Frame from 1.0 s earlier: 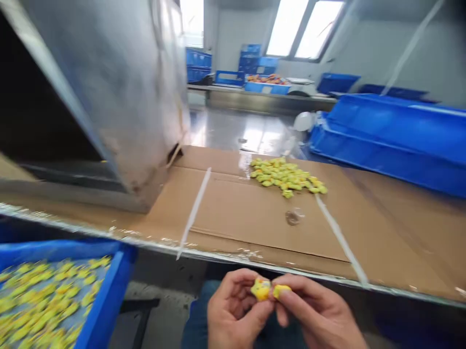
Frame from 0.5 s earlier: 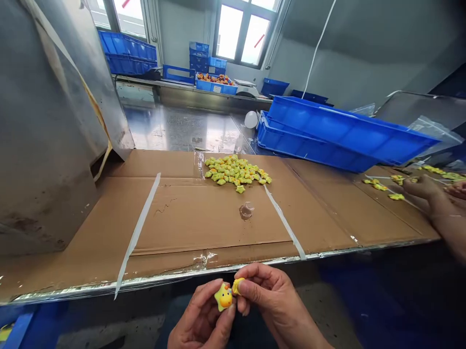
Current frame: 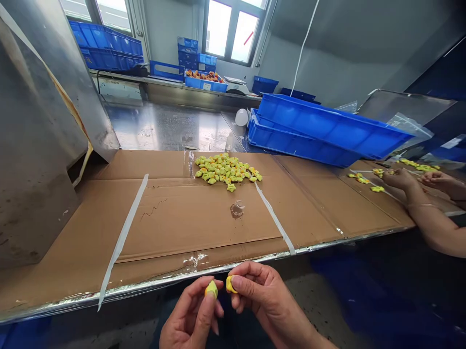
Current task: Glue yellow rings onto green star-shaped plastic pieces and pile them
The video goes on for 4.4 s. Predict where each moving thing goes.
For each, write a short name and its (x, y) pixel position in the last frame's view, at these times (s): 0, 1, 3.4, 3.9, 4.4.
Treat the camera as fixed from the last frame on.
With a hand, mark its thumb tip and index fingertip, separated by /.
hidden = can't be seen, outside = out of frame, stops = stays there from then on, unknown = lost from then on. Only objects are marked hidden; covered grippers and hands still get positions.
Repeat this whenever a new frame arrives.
green star-shaped plastic piece: (211, 290) (223, 287) hidden hidden (211, 269)
yellow plastic ring: (230, 284) (236, 280) (244, 199) hidden hidden
left hand: (215, 292)/(214, 280) (227, 294)/(220, 276) unknown
right hand: (231, 275)/(228, 280) (235, 270)/(233, 277) (245, 196)/(242, 198) (241, 199)/(240, 201) (241, 200)/(239, 203)

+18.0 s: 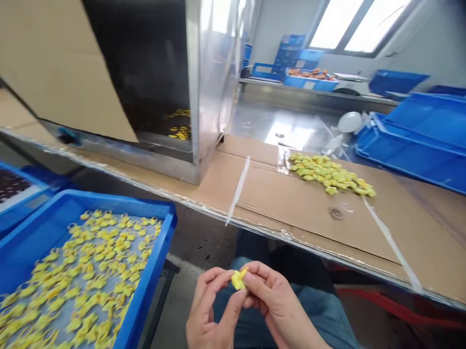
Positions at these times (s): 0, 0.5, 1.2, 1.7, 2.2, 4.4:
green star-shaped plastic piece: (237, 280) (245, 279) (247, 278) (257, 282) (257, 291) hidden
yellow plastic ring: (243, 273) (249, 269) (250, 273) (263, 291) (262, 280) hidden
left hand: (239, 289)/(233, 275) (249, 289)/(241, 273) (249, 288)/(240, 271) (253, 294)/(252, 278) (264, 297)/(251, 278) unknown
right hand: (242, 271)/(239, 274) (264, 274)/(262, 272) (275, 299)/(265, 281) (278, 290)/(271, 283) (270, 279)/(267, 282) unknown

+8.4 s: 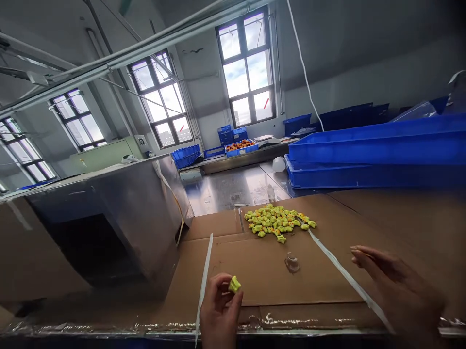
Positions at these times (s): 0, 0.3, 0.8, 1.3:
yellow plastic ring: hidden outside (247, 331) (273, 325)
green star-shaped plastic piece: (234, 285) (241, 296) (252, 315) (266, 339)
right hand: (354, 248)/(359, 244) outside (244, 325)/(247, 327) (271, 316)/(271, 319)

